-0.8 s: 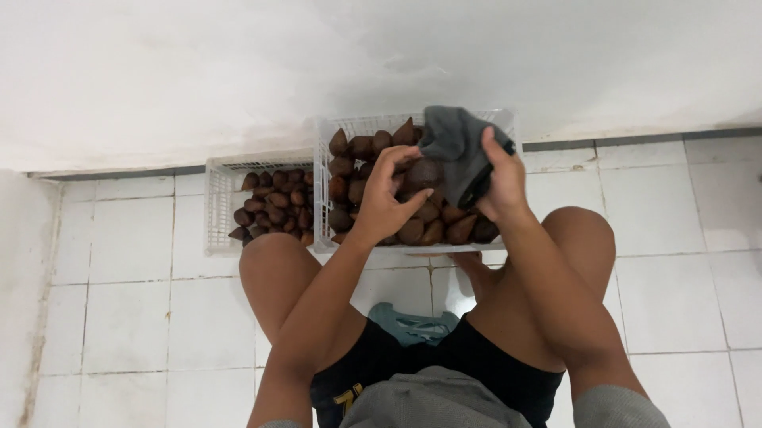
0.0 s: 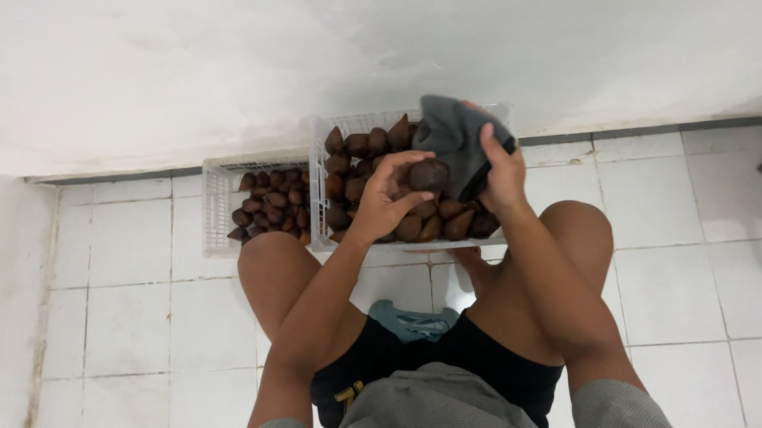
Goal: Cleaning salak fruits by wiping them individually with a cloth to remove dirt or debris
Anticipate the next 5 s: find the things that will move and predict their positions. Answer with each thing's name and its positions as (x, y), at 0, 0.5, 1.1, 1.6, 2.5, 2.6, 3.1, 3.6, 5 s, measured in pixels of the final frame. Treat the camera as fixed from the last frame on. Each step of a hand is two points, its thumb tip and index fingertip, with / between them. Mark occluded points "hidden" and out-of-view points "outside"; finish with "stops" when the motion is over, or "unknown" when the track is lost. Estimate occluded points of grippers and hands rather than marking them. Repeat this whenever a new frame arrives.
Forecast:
grey cloth: (462, 143) (420, 157) (417, 153) (451, 147) (434, 132) (412, 148) (476, 123) (415, 147) (414, 140)
brown salak fruit: (427, 175) (415, 172) (401, 169) (410, 162) (412, 161) (408, 158) (388, 146) (392, 158) (405, 166)
left hand: (431, 191)/(423, 156) (418, 178)/(407, 154) (417, 176)/(412, 148) (406, 175)/(400, 137) (414, 164)/(404, 153) (415, 170)/(410, 160) (368, 147)/(377, 132) (393, 167)/(386, 136) (403, 175)/(390, 150)
right hand: (484, 112)/(476, 109) (422, 191)/(418, 152) (423, 189)/(422, 147) (470, 149)/(462, 118) (440, 164)/(441, 123) (406, 177)/(407, 141) (502, 119)/(500, 97) (421, 164)/(420, 132) (424, 154)/(418, 125)

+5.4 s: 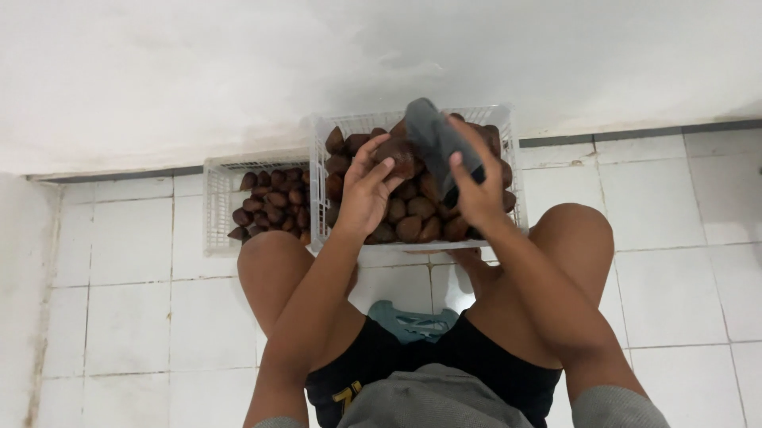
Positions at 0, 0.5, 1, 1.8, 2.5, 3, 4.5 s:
grey cloth: (439, 145) (442, 126) (439, 126) (480, 125) (440, 159) (405, 169) (446, 148)
left hand: (389, 159)/(388, 138) (377, 157)/(373, 132) (373, 154)/(375, 128) (398, 165)/(387, 136) (407, 174)/(402, 147) (399, 187)/(408, 178) (402, 177)/(412, 143)
right hand: (454, 153)/(450, 118) (464, 137)/(450, 113) (458, 140)/(448, 115) (522, 123)/(517, 115) (453, 137)/(448, 133) (418, 211)/(401, 182) (468, 168)/(457, 135)

